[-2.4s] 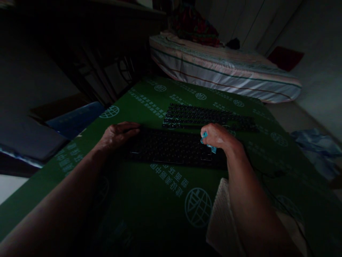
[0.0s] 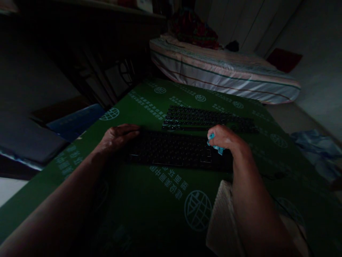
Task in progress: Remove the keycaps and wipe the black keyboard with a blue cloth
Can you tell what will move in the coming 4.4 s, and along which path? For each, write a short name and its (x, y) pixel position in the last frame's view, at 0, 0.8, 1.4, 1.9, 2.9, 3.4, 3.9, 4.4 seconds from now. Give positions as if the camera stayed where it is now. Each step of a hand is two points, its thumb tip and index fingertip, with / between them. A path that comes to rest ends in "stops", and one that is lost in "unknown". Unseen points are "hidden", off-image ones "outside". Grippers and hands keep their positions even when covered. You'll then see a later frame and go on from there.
small blue cloth: (214, 143) (212, 141) (205, 144) (209, 144) (210, 145) stops
right hand: (211, 144)/(208, 142) (211, 141)/(207, 140) (205, 144)/(201, 143) (209, 145)/(205, 144) (211, 145)/(206, 143) stops

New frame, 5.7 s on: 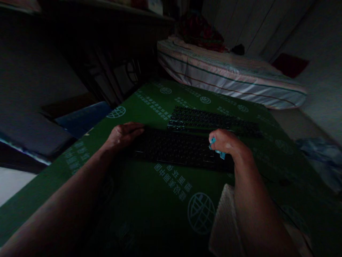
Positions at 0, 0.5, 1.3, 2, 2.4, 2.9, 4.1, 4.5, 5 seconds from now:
small blue cloth: (215, 147) (217, 147) (219, 143) (211, 136) (218, 138) (222, 139) (240, 141) (243, 140) (248, 139)
right hand: (215, 147)/(210, 145) (216, 147)/(212, 145) (215, 142)/(214, 142) (201, 134)/(205, 133) (211, 135)/(213, 135) (215, 135)/(217, 135) (234, 134)/(237, 135) (238, 133)/(241, 133) (246, 131)/(249, 132)

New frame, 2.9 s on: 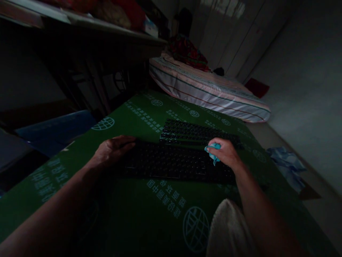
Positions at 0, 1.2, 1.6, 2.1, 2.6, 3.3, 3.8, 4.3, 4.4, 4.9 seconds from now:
small blue cloth: (213, 152) (228, 154) (230, 153) (235, 151) (233, 152) (224, 154) (211, 159) (211, 159) (212, 159) (215, 159)
right hand: (207, 149)/(209, 148) (223, 147)/(225, 148) (226, 146)/(228, 146) (232, 145)/(234, 145) (230, 145)/(232, 146) (218, 150)/(219, 149) (208, 157)/(207, 157) (209, 157)/(207, 157) stops

